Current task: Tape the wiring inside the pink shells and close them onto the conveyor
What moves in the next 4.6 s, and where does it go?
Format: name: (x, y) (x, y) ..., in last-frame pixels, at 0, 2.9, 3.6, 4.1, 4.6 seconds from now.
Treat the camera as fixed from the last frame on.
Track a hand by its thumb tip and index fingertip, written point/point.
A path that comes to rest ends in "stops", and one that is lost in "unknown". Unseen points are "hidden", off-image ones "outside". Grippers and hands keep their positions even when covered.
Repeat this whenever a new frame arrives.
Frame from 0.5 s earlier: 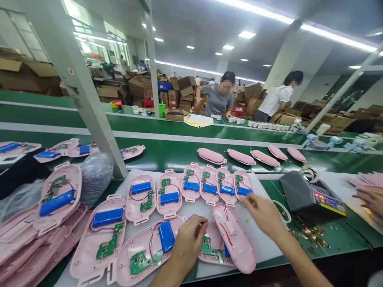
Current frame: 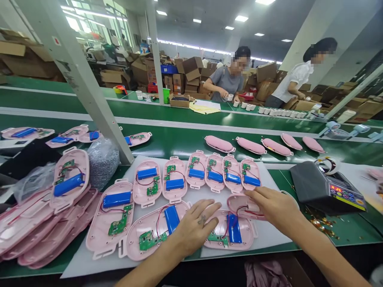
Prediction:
pink padded lid with wires: (247, 207) (227, 192) (215, 198) (223, 207) (229, 236)
pink shell with battery and circuit board: (229, 233) (229, 233) (229, 233) (229, 233) (212, 227)
left hand: (213, 221)/(217, 224) (219, 192)/(206, 184) (214, 200)/(217, 188) (218, 209)/(224, 205) (195, 167)/(201, 160)
right hand: (258, 198)/(246, 194) (324, 201)/(319, 206) (217, 196)/(219, 199) (237, 206)/(234, 206) (236, 243)/(232, 211)

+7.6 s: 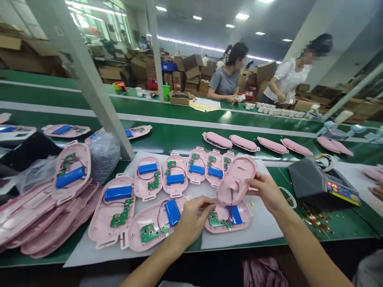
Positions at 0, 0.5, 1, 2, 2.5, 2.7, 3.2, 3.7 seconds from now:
pink padded lid with wires: (236, 180) (245, 192) (232, 188) hidden hidden hidden (222, 196) (224, 195)
left hand: (214, 206)/(216, 206) (217, 196)/(219, 196) (224, 198)/(219, 186) unknown
right hand: (245, 177)/(243, 173) (243, 200)/(247, 191) (229, 191)/(230, 180) (347, 180)/(345, 178) (346, 192)/(336, 194) (330, 186)/(322, 190) (240, 188)/(240, 195) (218, 191)/(225, 190)

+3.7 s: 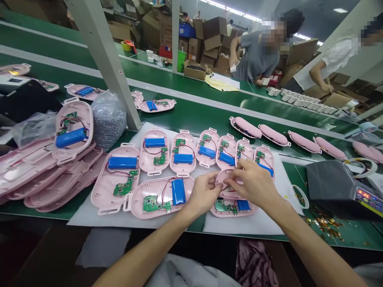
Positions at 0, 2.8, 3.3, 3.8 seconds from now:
pink padded lid with wires: (230, 182) (229, 116) stops
pink shell with battery and circuit board: (156, 105) (227, 210) (223, 196) (233, 204)
left hand: (226, 185)/(230, 175) (221, 191)/(227, 191) (225, 186)/(217, 180) (223, 186)/(219, 185)

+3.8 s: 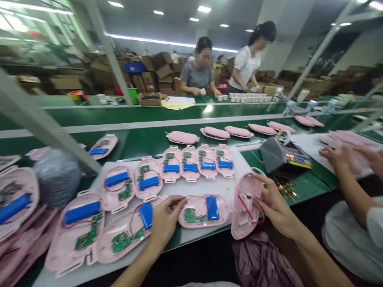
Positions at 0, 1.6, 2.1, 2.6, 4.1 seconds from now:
pink padded lid with wires: (247, 206) (192, 190) (192, 192) (192, 193) (211, 223)
pink shell with battery and circuit board: (203, 210) (201, 206) (201, 206) (201, 206) (204, 234)
left hand: (186, 199)/(185, 199) (187, 185)/(182, 179) unknown
right hand: (256, 200)/(251, 180) (306, 152)/(307, 151) (306, 164)/(301, 167) (285, 169)/(283, 174) (209, 237)/(201, 212)

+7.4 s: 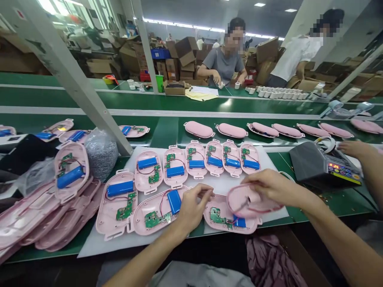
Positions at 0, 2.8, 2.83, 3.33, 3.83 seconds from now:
pink padded lid with wires: (254, 199) hidden hidden (230, 185) (220, 186)
pink shell with battery and circuit board: (230, 216) (230, 205) stops
right hand: (252, 187)/(242, 190) (333, 169)/(321, 173) (333, 170)/(322, 174) (244, 181)/(244, 187) (218, 181)/(225, 179)

